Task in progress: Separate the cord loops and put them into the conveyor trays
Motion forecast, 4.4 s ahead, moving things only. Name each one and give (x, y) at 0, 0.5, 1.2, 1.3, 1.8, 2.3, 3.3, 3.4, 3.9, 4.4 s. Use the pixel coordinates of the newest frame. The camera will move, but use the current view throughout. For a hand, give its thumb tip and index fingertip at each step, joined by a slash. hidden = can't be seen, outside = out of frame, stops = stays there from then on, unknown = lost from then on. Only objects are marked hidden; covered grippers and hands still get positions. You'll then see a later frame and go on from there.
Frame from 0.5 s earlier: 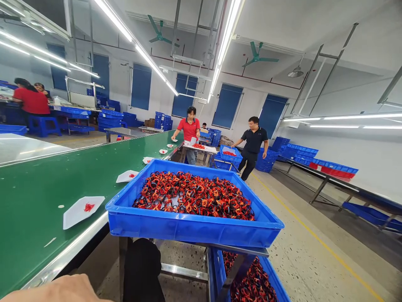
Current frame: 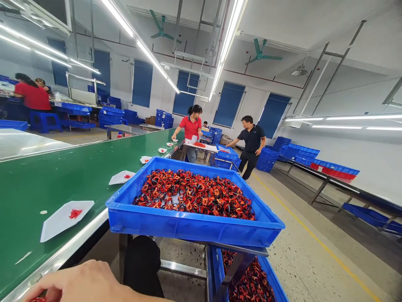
red and black cord loop: hidden (76, 258) (40, 286) (29, 288) hidden hidden hidden hidden hidden hidden

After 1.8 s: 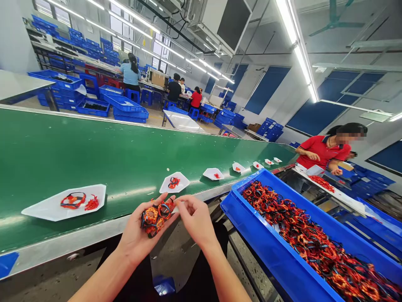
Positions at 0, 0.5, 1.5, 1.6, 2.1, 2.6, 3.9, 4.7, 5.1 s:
bunch of red and black cord loops: (156, 216) (158, 227) (164, 236) (164, 236) (165, 232) (161, 227) (127, 227) (143, 233) (140, 235)
red and black cord loop: hidden (177, 209) (181, 214) (182, 214) (180, 212) (187, 211) (145, 185) (116, 193) (116, 193)
red and black cord loop: hidden hidden hidden hidden hidden hidden hidden (155, 212) (165, 195)
left hand: (157, 203)/(164, 194) (163, 209)/(170, 200) (173, 214)/(175, 213) (174, 215)/(175, 214) (173, 212)/(174, 211) (166, 209)/(167, 206) (132, 208)/(135, 204) (148, 214)/(152, 210) (149, 211)/(153, 205)
right hand: (179, 202)/(175, 201) (184, 208)/(184, 216) (186, 214)/(186, 221) (187, 213)/(185, 221) (185, 215)/(181, 209) (188, 214)/(187, 207) (152, 197)/(154, 183) (157, 221)/(166, 193) (167, 198)/(172, 183)

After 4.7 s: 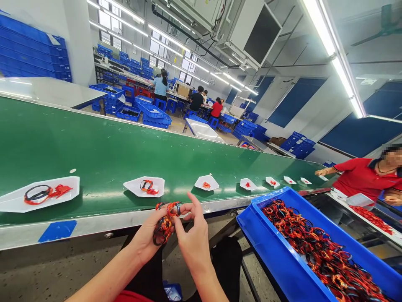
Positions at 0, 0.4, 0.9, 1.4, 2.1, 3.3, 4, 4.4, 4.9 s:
bunch of red and black cord loops: (165, 226) (162, 227) (164, 225) (171, 232) (171, 233) (167, 230) (170, 238) stops
red and black cord loop: (178, 209) (186, 195) (121, 184) stops
red and black cord loop: hidden hidden hidden hidden (187, 220) (208, 187) (196, 187) stops
left hand: (170, 209)/(174, 206) (171, 207)/(175, 203) (170, 203)/(175, 204) (176, 208)/(180, 215) (179, 212)/(183, 216) (176, 208)/(177, 213) (182, 212)/(187, 220) (184, 214)/(185, 221) (185, 214)/(188, 222)
right hand: (178, 217)/(188, 193) (188, 198)/(194, 185) (183, 212)/(179, 204) (181, 224)/(177, 216) (193, 218)/(190, 213) (211, 188)/(213, 186) (196, 220)/(195, 230) (205, 217)/(192, 222) (202, 222)/(190, 222)

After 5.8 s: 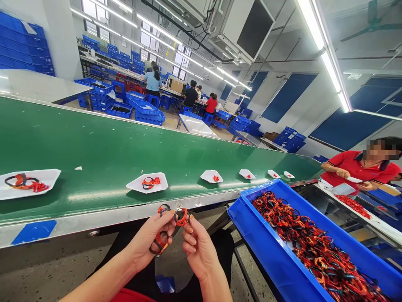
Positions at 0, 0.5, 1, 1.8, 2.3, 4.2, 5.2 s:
bunch of red and black cord loops: (160, 237) (159, 236) (151, 230) (164, 210) (164, 211) hidden (168, 210)
red and black cord loop: (182, 216) (181, 216) (196, 176) (184, 175) (184, 175) hidden hidden
red and black cord loop: hidden hidden hidden (177, 222) (182, 220) (209, 169) (209, 169)
left hand: (174, 211)/(175, 221) (171, 208)/(180, 214) (153, 196)/(170, 200) (175, 215)/(178, 219) (173, 215)/(179, 216) unknown
right hand: (192, 217)/(187, 220) (190, 216)/(185, 218) (198, 183)/(199, 180) (190, 219)/(186, 229) (192, 218)/(184, 225) (281, 200)/(279, 199) (288, 206)/(285, 203)

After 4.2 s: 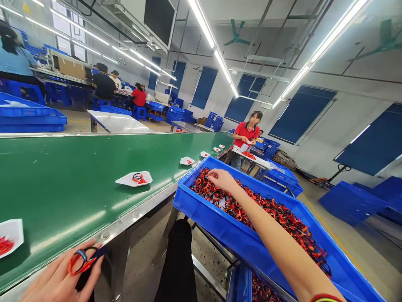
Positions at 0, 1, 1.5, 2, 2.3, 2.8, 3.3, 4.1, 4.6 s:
bunch of red and black cord loops: hidden (83, 261) (87, 267) (92, 273) (98, 280) (85, 275) (87, 275) (98, 290) (94, 298)
red and black cord loop: hidden hidden hidden hidden (121, 246) (129, 248) (121, 253) (105, 261) (99, 264)
right hand: (208, 178)/(208, 177) (215, 178)/(213, 177) (164, 190)/(164, 183) (85, 287)/(83, 259) (123, 247)/(124, 231) (140, 239)/(131, 236) (141, 240)/(127, 236) (117, 274)/(116, 253) (106, 274)/(104, 264)

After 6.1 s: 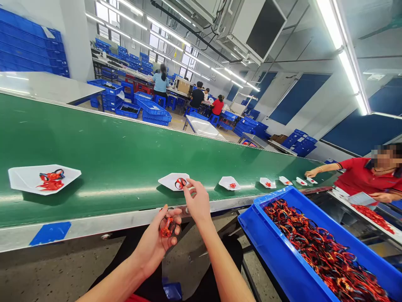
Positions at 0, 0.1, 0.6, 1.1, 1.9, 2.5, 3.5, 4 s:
bunch of red and black cord loops: (167, 226) (166, 223) (166, 213) (172, 214) (173, 215) (163, 213) (189, 229) (195, 237)
red and black cord loop: hidden hidden (168, 229) (192, 223) (194, 223) (202, 183) stops
left hand: (171, 208)/(181, 210) (167, 205)/(179, 208) (165, 208)/(180, 207) (171, 209)/(188, 213) (174, 209)/(188, 212) (176, 213)/(184, 210) (199, 235)/(201, 238) (204, 242)/(208, 247)
right hand: (187, 188)/(186, 182) (187, 193)/(185, 184) (173, 235)/(173, 230) (196, 224)/(188, 220) (198, 224)/(192, 223) (200, 195)/(200, 187) (289, 248)/(287, 239) (293, 236)/(293, 237)

